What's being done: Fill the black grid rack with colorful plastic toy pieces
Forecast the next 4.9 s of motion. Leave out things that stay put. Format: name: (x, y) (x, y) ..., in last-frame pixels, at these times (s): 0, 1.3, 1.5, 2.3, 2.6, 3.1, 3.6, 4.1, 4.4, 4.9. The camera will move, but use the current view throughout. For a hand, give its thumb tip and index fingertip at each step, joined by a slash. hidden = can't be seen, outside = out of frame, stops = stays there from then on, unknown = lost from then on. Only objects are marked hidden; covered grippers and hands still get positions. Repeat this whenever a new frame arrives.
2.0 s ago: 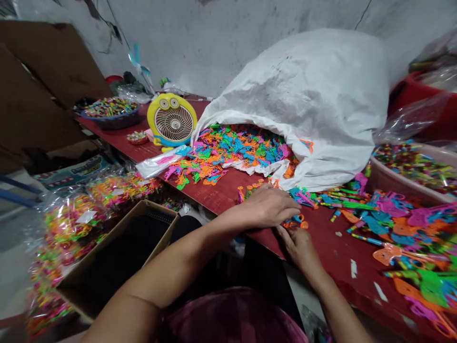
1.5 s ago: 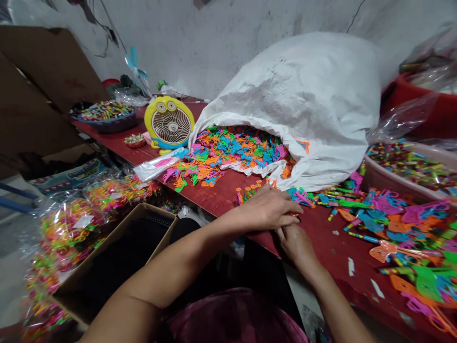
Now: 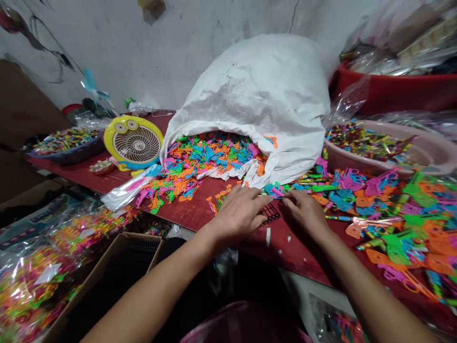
black grid rack: (266, 212) (257, 219) (257, 223) (255, 222) (256, 221) (256, 220) stops
pink and blue toy piece: (276, 191) (290, 227) (287, 213) (263, 205) (257, 208) (260, 206) (259, 202) (259, 199) stops
left hand: (269, 218)/(273, 201) (246, 216)/(249, 180) (244, 221)/(252, 183) (249, 214)/(260, 194) (252, 215)/(263, 182) (254, 204)/(259, 200) (255, 204)/(260, 196) (256, 202)/(262, 196) (254, 200)/(260, 196) (248, 198)/(258, 190)
right hand: (284, 200)/(283, 202) (292, 211)/(288, 217) (286, 208)/(284, 210) (261, 212)/(257, 208) (254, 214)/(250, 212) (258, 214)/(251, 207) (251, 210)/(250, 211) (252, 211)/(250, 210) (250, 210)/(247, 206) (252, 207)/(251, 202)

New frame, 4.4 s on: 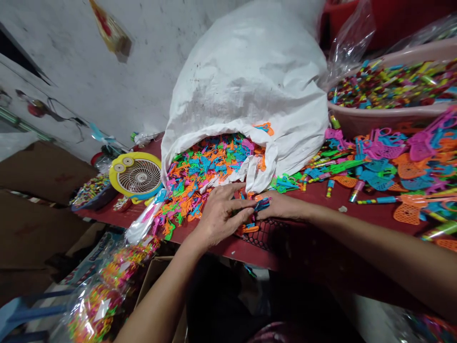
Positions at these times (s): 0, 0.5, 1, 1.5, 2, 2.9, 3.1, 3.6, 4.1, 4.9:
black grid rack: (257, 232) (256, 231) (266, 230) (264, 232) (251, 234) (235, 232) (232, 232) (235, 239) stops
pink and blue toy piece: (261, 204) (261, 200) (257, 200) (257, 202) (248, 200) (236, 207) (236, 208) hidden hidden hidden
left hand: (251, 211)/(259, 204) (244, 210)/(254, 197) (245, 211)/(248, 192) (256, 205)/(255, 201) (246, 203)/(240, 205) (214, 199)/(212, 188) (217, 198)/(215, 186) (234, 210)/(233, 191) (233, 206)/(236, 200) (237, 207)/(238, 203)
right hand: (257, 219)/(254, 213) (258, 214)/(256, 208) (259, 215)/(252, 209) (255, 217)/(253, 211) (253, 213)/(244, 190) (243, 210)/(227, 195) (245, 214)/(227, 190) (248, 210)/(229, 181) (246, 211)/(225, 188) (247, 215)/(242, 212)

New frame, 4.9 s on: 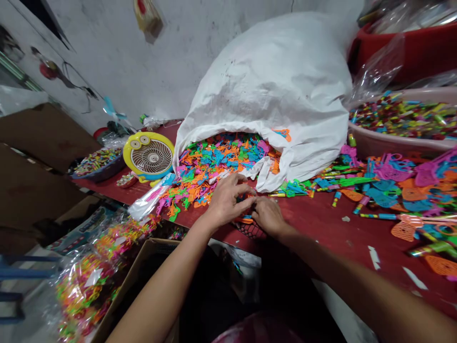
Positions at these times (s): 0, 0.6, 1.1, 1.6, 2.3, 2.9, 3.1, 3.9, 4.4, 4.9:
pink and blue toy piece: hidden (250, 207) (246, 198) (243, 197) (244, 199) (256, 199) (265, 212) (258, 205) (248, 212) (250, 206)
left hand: (255, 198)/(256, 196) (249, 195)/(249, 192) (207, 183)/(207, 178) (211, 186)/(216, 185) (241, 195)/(245, 185) (242, 199)/(245, 188) (245, 203)/(253, 194) (252, 199)/(247, 192) (253, 198)/(248, 192) (259, 207)/(259, 193)
right hand: (255, 210)/(250, 207) (253, 209)/(251, 206) (245, 208)/(245, 208) (246, 208)/(247, 213) (247, 204)/(248, 211) (260, 208)/(254, 203) (268, 214)/(262, 210) (262, 209)/(260, 209) (253, 210)/(251, 212) (255, 212)/(253, 214)

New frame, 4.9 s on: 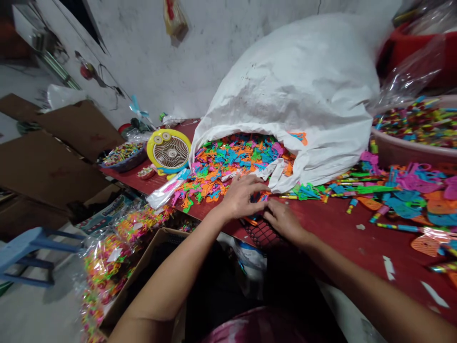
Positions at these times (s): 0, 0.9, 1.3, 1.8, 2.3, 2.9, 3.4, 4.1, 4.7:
black grid rack: (261, 231) (261, 233) (261, 234) (259, 234) (264, 227) (272, 213) (267, 210) (261, 214) (262, 212)
pink and blue toy piece: (264, 200) (264, 202) (262, 201) (259, 203) (259, 192) stops
green toy piece: hidden hidden hidden hidden hidden hidden hidden (289, 202) (277, 206)
left hand: (270, 205)/(271, 192) (269, 208)/(270, 192) (263, 205)/(269, 192) (258, 211)/(256, 186) (255, 214)/(249, 192) (268, 206)/(253, 190) (257, 202)/(252, 189) (260, 204)/(256, 200) (262, 207)/(258, 198)
right hand: (265, 211)/(263, 213) (263, 212)/(261, 215) (262, 211)/(261, 211) (259, 209)/(259, 210) (291, 224)/(286, 219) (439, 254)/outside unknown

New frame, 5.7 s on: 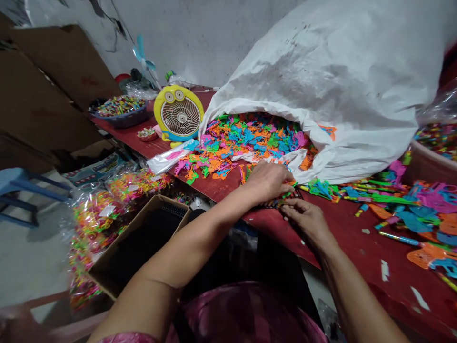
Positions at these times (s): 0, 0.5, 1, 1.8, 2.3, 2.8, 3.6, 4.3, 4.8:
black grid rack: (273, 202) (272, 203) hidden hidden hidden (281, 200) (284, 200) (289, 206) (284, 212)
green toy piece: (287, 195) (285, 198) hidden hidden hidden hidden (265, 200) stops
teal and green toy piece: hidden hidden hidden hidden hidden hidden (317, 194) (314, 221) (314, 222)
left hand: (295, 187)/(288, 185) (299, 188)/(291, 182) (301, 186)/(291, 184) (296, 190)/(292, 185) (294, 187)/(290, 185) (292, 188)/(288, 185) (278, 194)/(276, 185) (284, 197)/(283, 179) (269, 201)/(280, 184)
right hand: (281, 207)/(281, 205) (282, 205)/(282, 203) (280, 204)/(279, 201) (280, 206)/(280, 201) (279, 205)/(279, 201) (279, 207)/(275, 205) (329, 210)/(329, 209) (322, 216)/(320, 218) (321, 209)/(318, 215)

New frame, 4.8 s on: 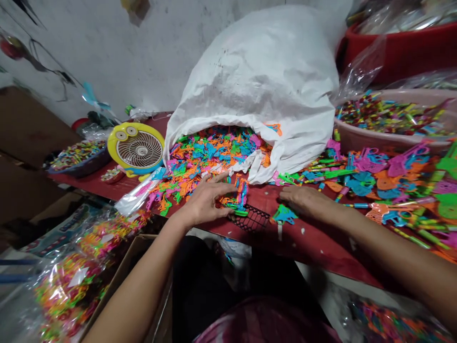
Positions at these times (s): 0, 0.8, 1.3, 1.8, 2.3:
black grid rack: (249, 218) (249, 219) (245, 220) (233, 215) (231, 215)
teal and green toy piece: (284, 215) (255, 189) (255, 198) (253, 207) (247, 213)
left hand: (234, 212)/(239, 192) (225, 190)/(232, 173) (220, 187)/(235, 172) stops
right hand: (286, 201)/(285, 207) (251, 198)/(251, 195) (252, 205)/(249, 203) (250, 208)/(247, 208) (248, 210)/(248, 215)

